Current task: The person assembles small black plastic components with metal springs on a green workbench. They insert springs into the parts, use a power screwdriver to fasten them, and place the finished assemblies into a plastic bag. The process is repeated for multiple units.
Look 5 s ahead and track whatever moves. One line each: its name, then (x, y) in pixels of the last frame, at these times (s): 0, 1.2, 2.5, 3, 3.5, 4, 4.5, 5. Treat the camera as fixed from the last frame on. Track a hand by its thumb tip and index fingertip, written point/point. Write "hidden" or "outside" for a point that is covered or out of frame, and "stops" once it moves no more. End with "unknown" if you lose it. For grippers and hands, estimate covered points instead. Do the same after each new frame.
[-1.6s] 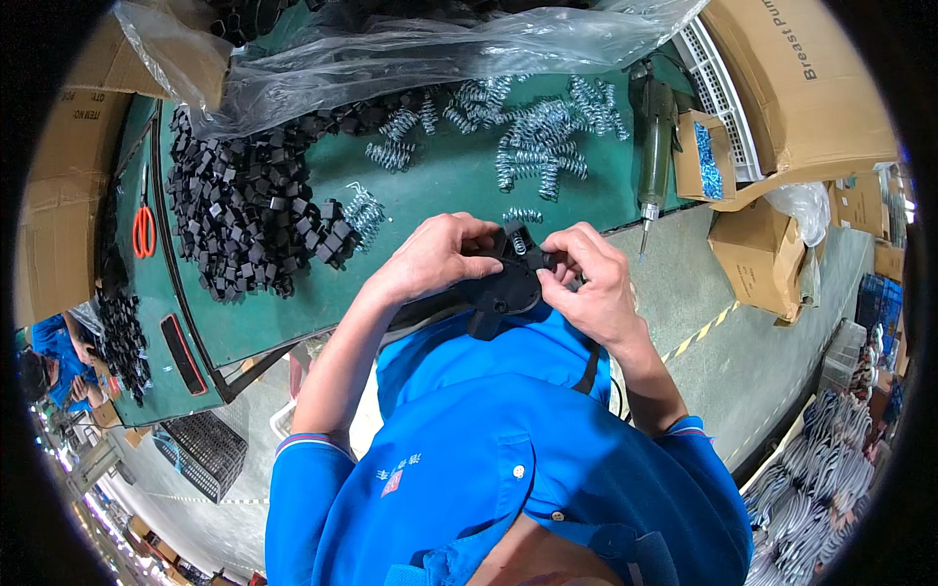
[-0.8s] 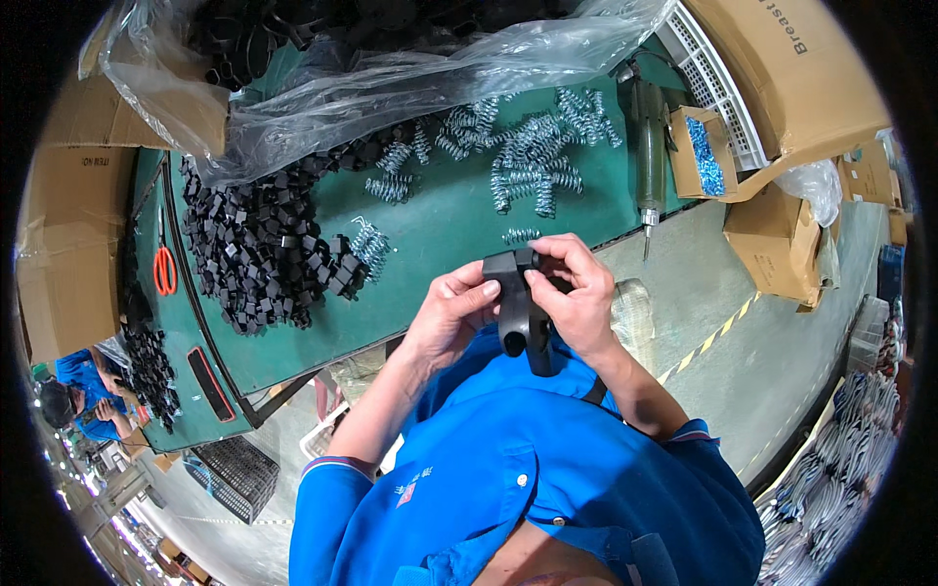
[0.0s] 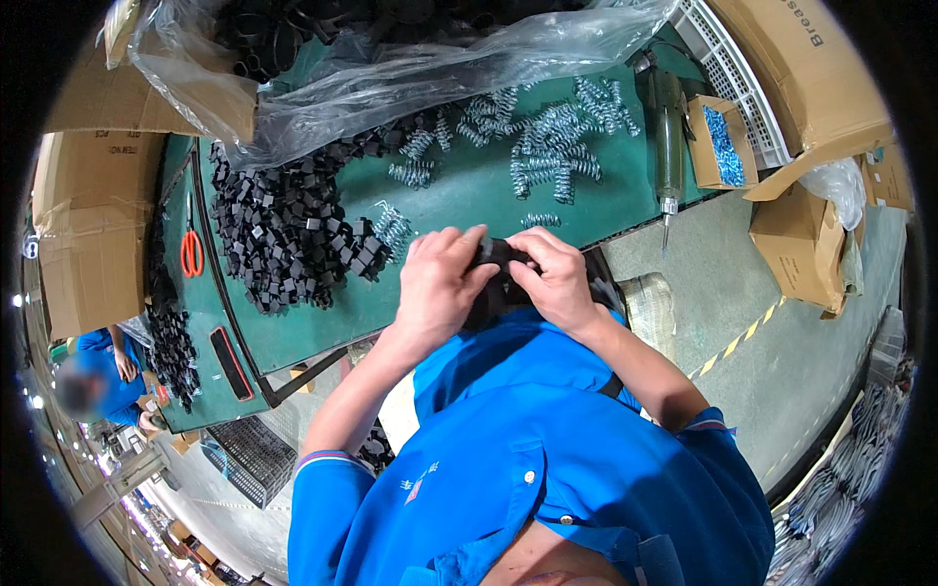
green power screwdriver: (667, 142) (679, 130) (630, 159) (583, 179) (653, 108) (666, 142) stops
black plastic joint housing: (495, 283) (497, 272) (454, 280) (436, 286) (471, 304) hidden hidden hidden
left hand: (491, 274)/(485, 238) (496, 277)/(480, 259) (514, 268)/(502, 254) (510, 271)/(508, 252) (477, 292)/(474, 247) (359, 468)/(352, 468) (368, 58)/(362, 43) (416, 15)/outside
right hand: (511, 267)/(507, 245) (660, 146)/(682, 120) (532, 200)/(568, 115) (513, 249)/(517, 168) (649, 159)/(682, 124) (733, 151)/(730, 144) (728, 163)/(726, 160) (732, 173)/(733, 169)

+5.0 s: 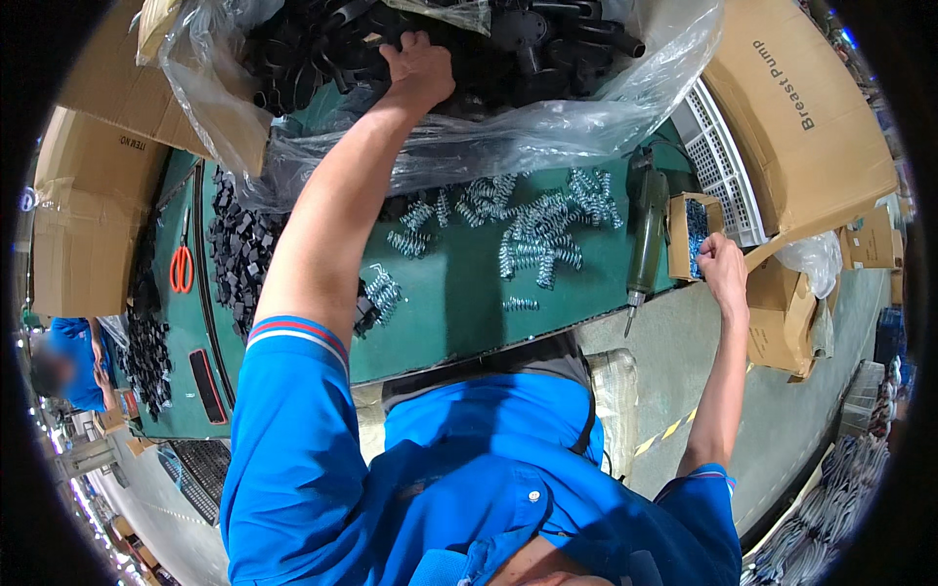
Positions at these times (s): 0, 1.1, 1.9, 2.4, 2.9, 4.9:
left hand: (429, 77)/(428, 52) (518, 255)/(517, 254) (444, 265)/(437, 251) (426, 263)/(413, 231) (306, 275)/(311, 257) (436, 271)/(442, 254)
right hand: (705, 256)/(706, 251) (620, 337)/(631, 327) (626, 337)/(639, 326) (628, 330)/(641, 319) (621, 331)/(639, 312) (469, 258)/(481, 245)

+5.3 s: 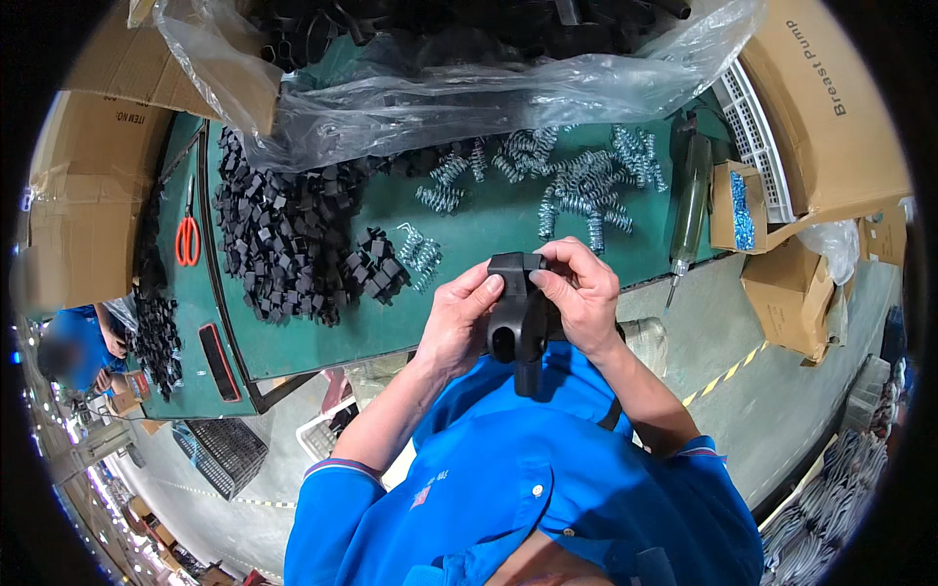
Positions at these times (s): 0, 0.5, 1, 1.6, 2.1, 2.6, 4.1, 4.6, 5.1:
green power screwdriver: (690, 199) (690, 199) (690, 199) (690, 199) (690, 199) (692, 202) (684, 220) (664, 225) (708, 172)
black plastic joint housing: (517, 318) (506, 343) (528, 344) (514, 304) (535, 308) (489, 300) (484, 305) (478, 308) (513, 303)
small black plastic cap: (533, 264) (540, 297) (555, 299) (526, 284) (539, 285) hidden hidden hidden hidden
left hand: (498, 276)/(514, 263) (505, 294)/(523, 272) (522, 315)/(532, 287) (518, 300)/(519, 256) (531, 306)/(529, 270) (537, 295)/(532, 268) (539, 297)/(538, 266) (539, 295)/(532, 277) (520, 308)/(522, 267)
right hand: (531, 272)/(539, 258) (536, 302)/(548, 286) (548, 312)/(561, 295) (547, 295)/(540, 275) (569, 287)/(562, 276) (676, 203)/(693, 191) (609, 225)/(651, 162) (564, 259)/(592, 184) (653, 197)/(664, 178)

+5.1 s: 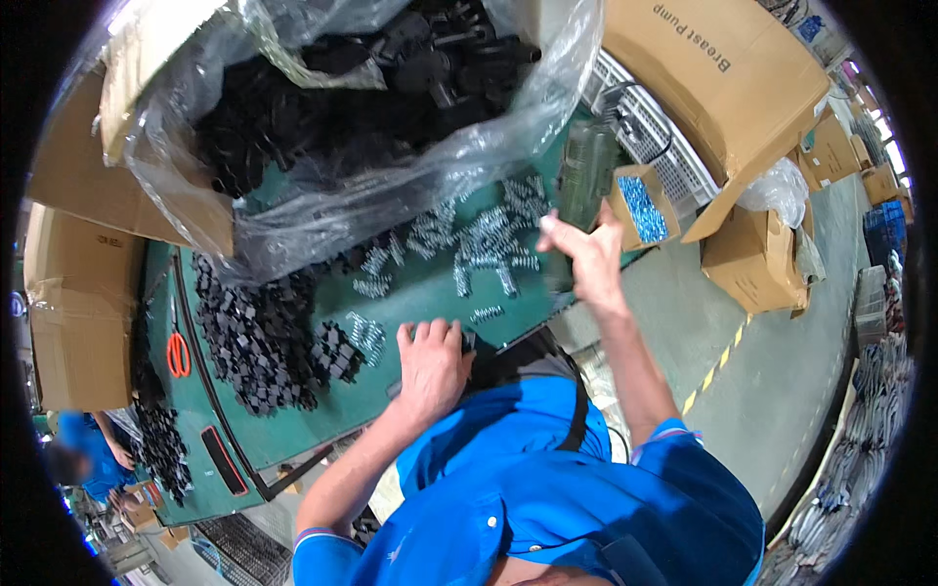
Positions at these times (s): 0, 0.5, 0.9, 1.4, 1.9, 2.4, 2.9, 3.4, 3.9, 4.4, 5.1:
green power screwdriver: (582, 190) (589, 219) stops
black plastic joint housing: hidden hidden hidden (424, 86) (419, 264) (403, 335) (403, 335) (403, 335) (403, 335) (417, 345) (422, 345)
metal coil spring: (487, 314) (487, 314) (487, 314) (487, 314) (487, 314) (487, 314) (490, 326) (494, 339) (434, 283) (442, 297) (438, 293)
small black plastic cap: hidden hidden hidden hidden hidden hidden hidden hidden hidden (432, 222) (455, 284)
left hand: (465, 362)/(456, 326) (348, 537)/(346, 532) (364, 327)/(359, 319) (440, 82)/(403, 73) (417, 253)/(407, 248) (479, 334)/(476, 317) (487, 327)/(482, 319) (485, 351)/(489, 340) (436, 293)/(427, 278) (441, 306)/(433, 293) (438, 303)/(431, 293)
right hand: (539, 231)/(550, 211) (655, 211)/(654, 207) (651, 219)/(656, 219) (605, 333)/(608, 337) (593, 328)/(597, 334) (595, 322)/(598, 328) (596, 324)/(598, 322) (506, 338)/(499, 329) (473, 242)/(477, 227) (432, 238)/(434, 215) (456, 300)/(460, 281)

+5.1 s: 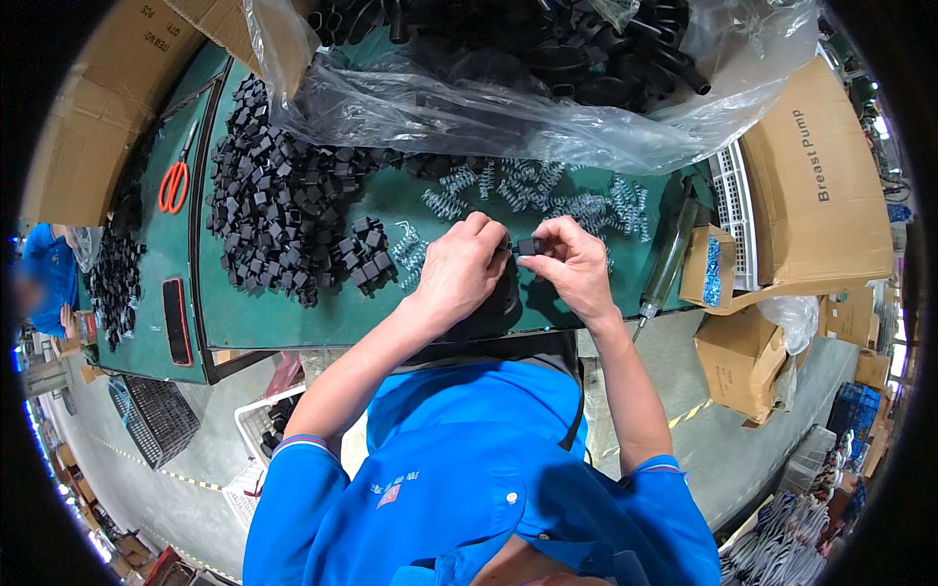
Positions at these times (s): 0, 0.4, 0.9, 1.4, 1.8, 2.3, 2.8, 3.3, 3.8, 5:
green power screwdriver: (670, 252) (670, 252) (670, 252) (670, 252) (670, 252) (670, 252) (670, 252) (670, 252) (681, 276) (675, 248)
black plastic joint housing: (494, 300) (498, 291) (528, 332) (509, 370) (524, 373) (515, 354) (514, 319) (493, 304) (484, 300) (479, 300)
small black plastic cap: (529, 246) (513, 245) (540, 279) (530, 328) (535, 333) (527, 324) (515, 298) hidden hidden hidden
left hand: (501, 256)/(499, 242) (484, 259)/(480, 235) (493, 297)/(511, 291) (490, 320)/(505, 306) (500, 340)/(511, 310) (502, 336)/(520, 296) (512, 316)/(514, 280) (506, 315)/(506, 288) (513, 311)/(515, 278) (518, 316)/(520, 283)
right hand: (522, 262)/(536, 246) (505, 257)/(526, 244) (514, 289)/(535, 279) (530, 340)/(547, 334) (527, 347)/(542, 342) (523, 336)/(532, 325) (533, 308)/(529, 290) (629, 285)/(655, 273) (661, 292)/(665, 265) (606, 249)/(645, 199)

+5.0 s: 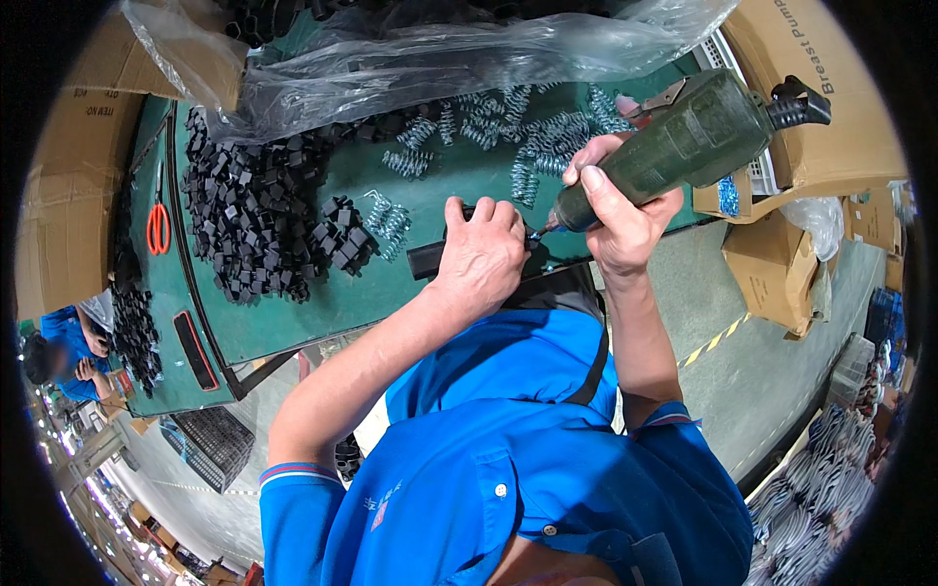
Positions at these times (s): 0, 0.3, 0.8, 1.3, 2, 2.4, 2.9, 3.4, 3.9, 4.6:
green power screwdriver: (667, 154) (668, 156) (665, 161) (660, 167) (648, 181) (663, 129) (672, 156) stops
black plastic joint housing: (462, 255) (460, 255) (461, 255) (462, 255) (447, 258) (378, 389) hidden hidden hidden hidden
black plastic joint housing: hidden hidden hidden hidden hidden hidden hidden outside (399, 85) (483, 258)
left hand: (518, 260)/(513, 225) (521, 259)/(512, 226) (519, 258)/(512, 226) (519, 258)/(511, 227) (511, 259)/(510, 224) (379, 361)/(380, 341) (333, 411)/(324, 398) (371, 17)/(383, 5) (379, 75)/(384, 36) (515, 197)/(500, 181)
right hand: (585, 169)/(620, 103) (584, 175)/(621, 105) (584, 176)/(621, 106) (573, 184)/(613, 117) (563, 239)/(563, 137) (658, 165)/(680, 142) (724, 186)/(725, 183) (719, 190)/(721, 184) (737, 187)/(735, 192) (653, 275)/(649, 274)

